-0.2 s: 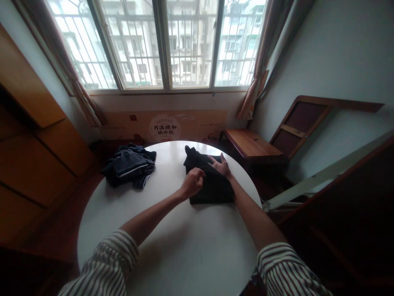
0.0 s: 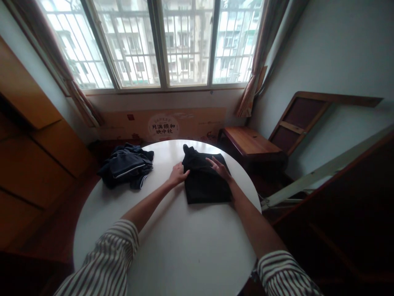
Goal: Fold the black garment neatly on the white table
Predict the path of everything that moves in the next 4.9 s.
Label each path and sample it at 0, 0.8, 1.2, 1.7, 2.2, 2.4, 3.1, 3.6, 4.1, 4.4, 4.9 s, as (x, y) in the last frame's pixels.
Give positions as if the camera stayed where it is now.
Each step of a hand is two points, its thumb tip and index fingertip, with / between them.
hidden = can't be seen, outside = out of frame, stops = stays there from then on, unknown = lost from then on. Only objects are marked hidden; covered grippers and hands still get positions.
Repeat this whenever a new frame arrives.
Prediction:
black garment: (206, 177) (206, 178) (208, 178) (209, 175) (211, 175) (211, 175) (210, 175) (212, 179) (212, 182) (191, 189) (186, 193)
left hand: (188, 170)/(184, 163) (200, 156)/(200, 149) (211, 171)/(209, 163) (231, 191)/(225, 175) (233, 192)/(235, 183) (237, 203)/(235, 186) (190, 200)/(194, 196) (189, 178)/(191, 183) (191, 161)/(187, 159) (172, 164)/(170, 160) (173, 185)/(174, 176)
right hand: (211, 157)/(203, 156) (215, 163)/(211, 156) (212, 162)/(210, 155) (212, 157)/(216, 152) (218, 153)/(218, 147) (212, 158)/(211, 153) (206, 202)/(202, 184) (207, 207)/(193, 200) (197, 209)/(186, 204) (171, 227)/(163, 217) (184, 230)/(179, 204)

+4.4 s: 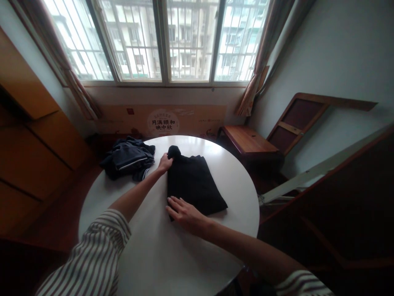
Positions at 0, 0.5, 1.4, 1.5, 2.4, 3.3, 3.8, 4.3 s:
black garment: (192, 183) (187, 187) (186, 189) (186, 188) (182, 181) (181, 205) (182, 200) (181, 181)
left hand: (173, 158)/(171, 155) (175, 178)/(176, 170) (166, 217)/(175, 214) (166, 219)/(174, 215) (156, 169)/(161, 176) (150, 217)/(161, 215) (156, 208)/(164, 206) (160, 185)/(163, 186)
right hand: (173, 217)/(166, 208) (186, 220)/(181, 196) (216, 210)/(205, 205) (220, 211)/(207, 208) (203, 171)/(202, 172) (206, 222)/(191, 209) (205, 215)/(195, 213) (195, 172)/(195, 176)

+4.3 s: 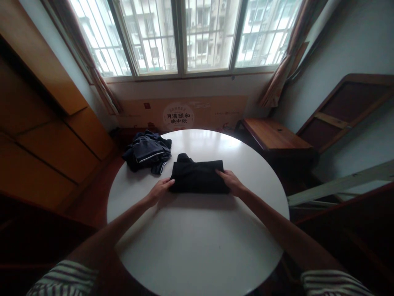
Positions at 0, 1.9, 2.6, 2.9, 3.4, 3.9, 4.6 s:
black garment: (198, 177) (199, 177) (200, 164) (209, 196) (206, 198) stops
left hand: (177, 180)/(180, 180) (190, 168)/(190, 163) unknown
right hand: (213, 169)/(213, 173) (211, 177)/(220, 158) (221, 181)/(214, 176) (199, 247)/(188, 226) (200, 212)/(195, 194) (196, 238)/(190, 211) (212, 238)/(203, 216)

